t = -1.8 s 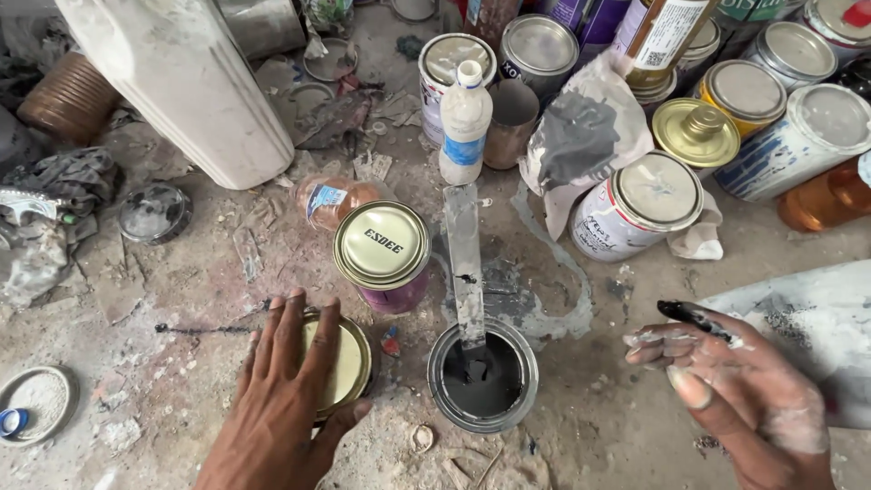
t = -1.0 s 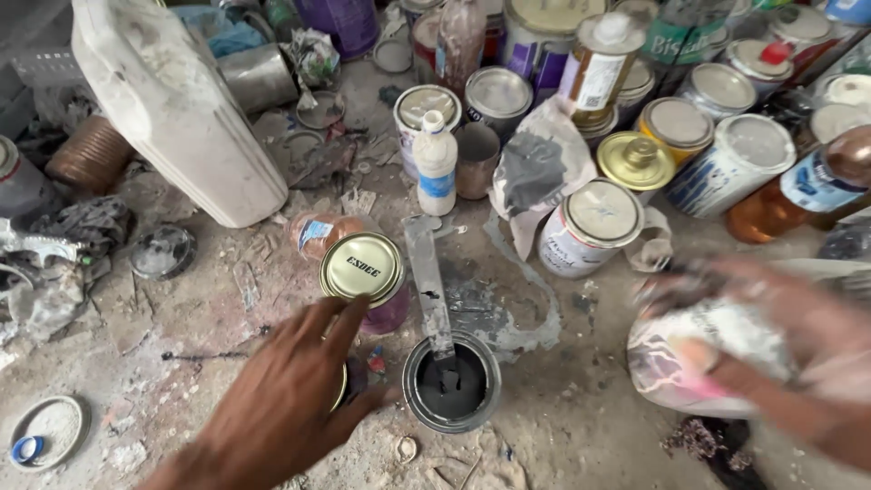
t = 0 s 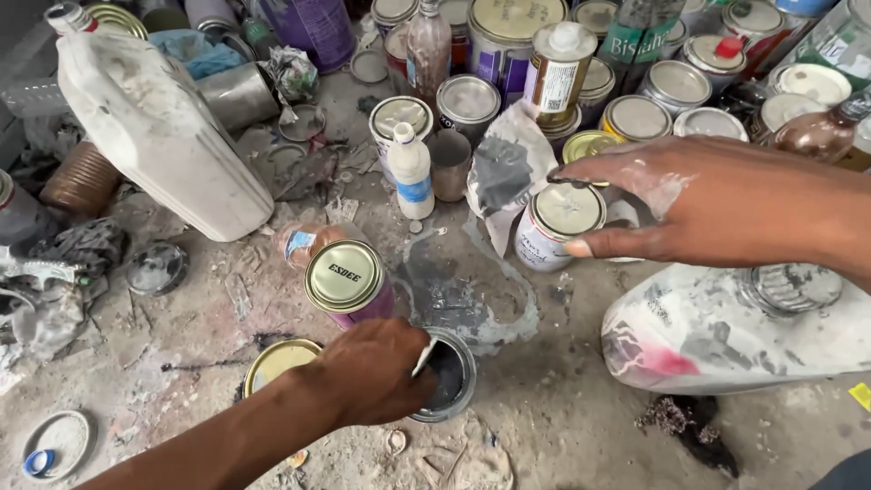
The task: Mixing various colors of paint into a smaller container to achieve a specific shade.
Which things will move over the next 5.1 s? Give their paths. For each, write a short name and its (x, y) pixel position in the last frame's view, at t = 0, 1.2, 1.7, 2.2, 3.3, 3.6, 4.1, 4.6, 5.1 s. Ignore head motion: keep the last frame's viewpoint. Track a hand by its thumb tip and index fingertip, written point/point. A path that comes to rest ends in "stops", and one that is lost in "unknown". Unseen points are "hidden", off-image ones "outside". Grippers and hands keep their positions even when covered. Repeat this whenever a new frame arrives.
flat metal stirring strip: (425, 359) (424, 382) (421, 358) (412, 369) (406, 362) (413, 356) (414, 357) (421, 353) (405, 361)
left hand: (434, 377)/(415, 365) (410, 377)/(414, 371) (434, 376)/(415, 368) (441, 359)/(413, 369) (425, 368)/(407, 378) (442, 372)/(421, 379) (433, 355)/(418, 353) (422, 367)/(402, 372) (434, 358)/(403, 375)
right hand: (578, 256)/(580, 167) (570, 204)/(582, 153) (570, 204)/(580, 153) (559, 204)/(571, 165) (563, 208)/(575, 158) (566, 210)/(577, 158) (562, 218)/(573, 159) (558, 219)/(574, 162) (554, 222)/(568, 164)

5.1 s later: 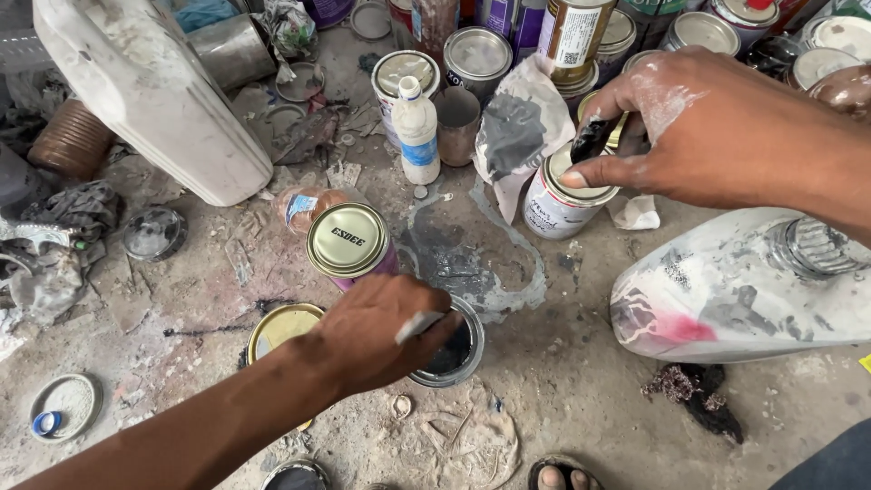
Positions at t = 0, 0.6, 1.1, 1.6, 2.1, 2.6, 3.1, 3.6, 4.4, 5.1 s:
flat metal stirring strip: (419, 328) (421, 321) (430, 334) (413, 333) (427, 329) (420, 343) (423, 324) (439, 329) (419, 322) (424, 320)
left hand: (451, 324)/(417, 343) (453, 333)/(420, 350) (444, 349)/(418, 346) (445, 323)/(417, 348) (447, 341)/(415, 348) (446, 335)/(414, 343) (453, 336)/(418, 352) (444, 334)/(413, 339) (451, 335)/(415, 354) (455, 335)/(425, 349)
right hand: (586, 177)/(603, 113) (584, 180)/(604, 118) (593, 181)/(598, 123) (592, 182)/(604, 136) (587, 177)/(597, 116) (582, 183)/(598, 117) (579, 183)/(601, 109) (577, 187)/(592, 130) (572, 185)/(589, 115) (575, 188)/(590, 121)

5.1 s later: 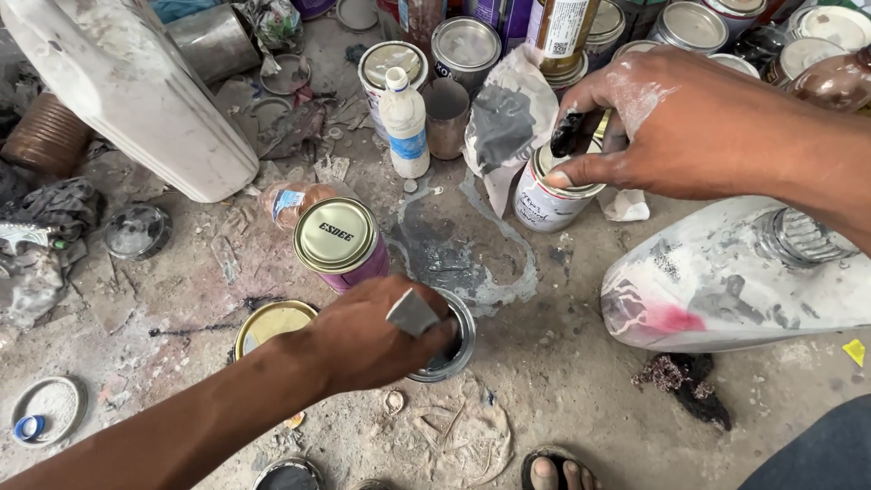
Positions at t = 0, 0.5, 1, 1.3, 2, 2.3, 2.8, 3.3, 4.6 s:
flat metal stirring strip: (412, 316) (424, 324) (410, 313) (414, 313) (406, 318) (404, 316) (402, 328) (412, 328) (418, 337)
left hand: (444, 331)/(414, 345) (426, 318)/(397, 330) (441, 326)/(413, 342) (434, 329)/(404, 341) (411, 345)/(388, 339) (394, 343)/(377, 339) (398, 339)/(377, 344) (414, 348)/(393, 341) (407, 339)/(387, 346)
right hand: (562, 179)/(577, 111) (560, 181)/(576, 130) (558, 182)/(573, 113) (562, 182)/(582, 109) (555, 191)/(578, 118) (551, 191)/(574, 115) (553, 192)/(585, 105) (557, 189)/(581, 106) (553, 191)/(573, 115)

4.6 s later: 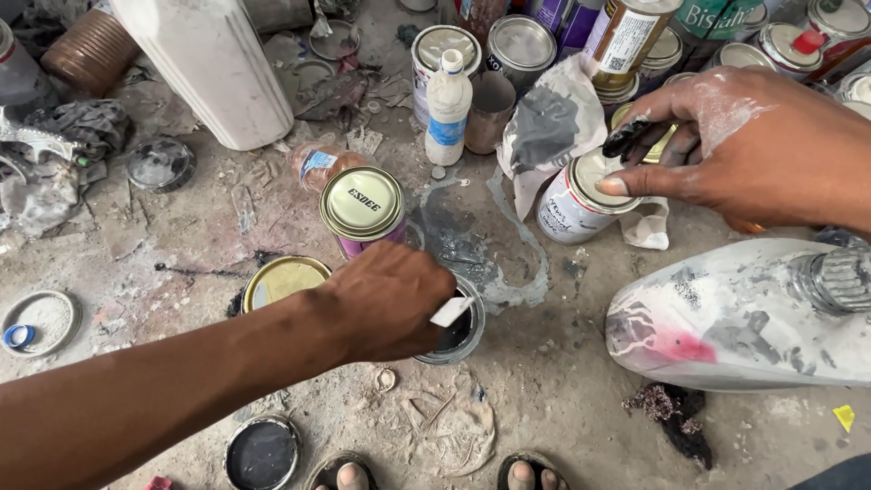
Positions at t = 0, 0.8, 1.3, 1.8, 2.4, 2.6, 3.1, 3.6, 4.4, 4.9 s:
flat metal stirring strip: (450, 312) (456, 293) (446, 287) (453, 290) (462, 281) (463, 293) (453, 289) (463, 312) stops
left hand: (440, 311)/(419, 314) (458, 313)/(430, 309) (482, 305)/(454, 305) (470, 296)/(436, 304) (508, 300)/(475, 307) (472, 307)/(439, 311) (501, 304)/(469, 315) (474, 320)/(436, 323) (482, 321)/(445, 326) (495, 321)/(462, 329)
right hand: (616, 194)/(646, 125) (626, 188)/(650, 121) (626, 191)/(649, 120) (626, 193)/(656, 122) (629, 196)/(660, 129) (632, 197)/(661, 135) (633, 196)/(663, 125) (632, 198)/(661, 128) (631, 201)/(656, 134) (658, 208)/(671, 164)

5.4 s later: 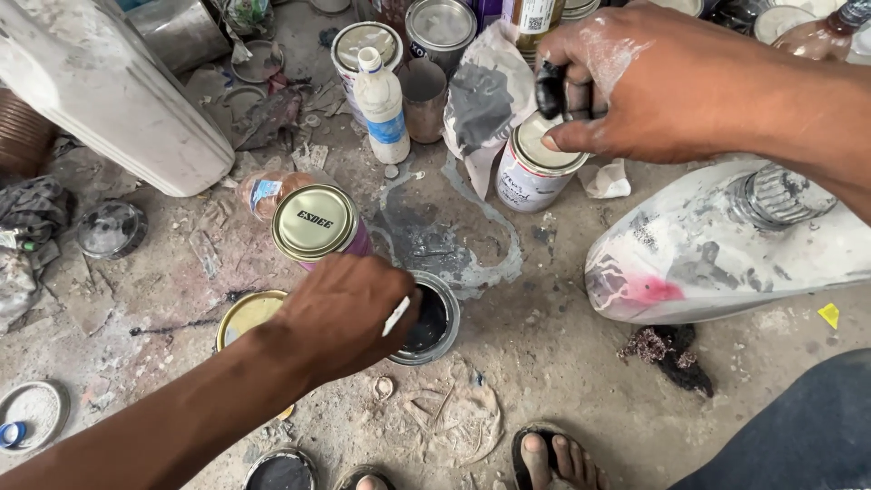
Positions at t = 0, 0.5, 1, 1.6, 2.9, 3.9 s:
left hand: (416, 303)/(380, 323) (409, 307)/(381, 320) (424, 315)/(391, 338) (404, 302)/(377, 314) (414, 321)/(393, 328) (411, 305)/(384, 310)
right hand: (552, 144)/(572, 105) (549, 150)/(556, 99) (541, 155)/(568, 99) (553, 147)/(568, 85) (554, 137)/(561, 94) (612, 283)/(623, 225)

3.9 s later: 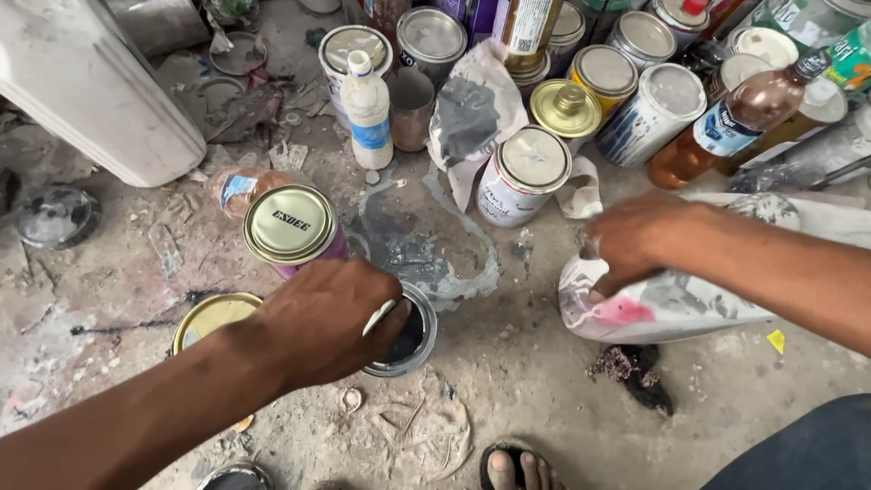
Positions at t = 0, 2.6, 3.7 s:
flat metal stirring strip: (381, 318) (280, 306) (280, 306)
paint-stained white jug with pink spot: (708, 272) (595, 328) (543, 328)
ribbed gray jug cap: (765, 211) hidden outside
left hand: (400, 319)/(371, 323) (347, 461)/(309, 420) outside/(283, 467)
right hand: (592, 304)/(602, 249) (681, 328)/(689, 279) (576, 330)/(606, 287)

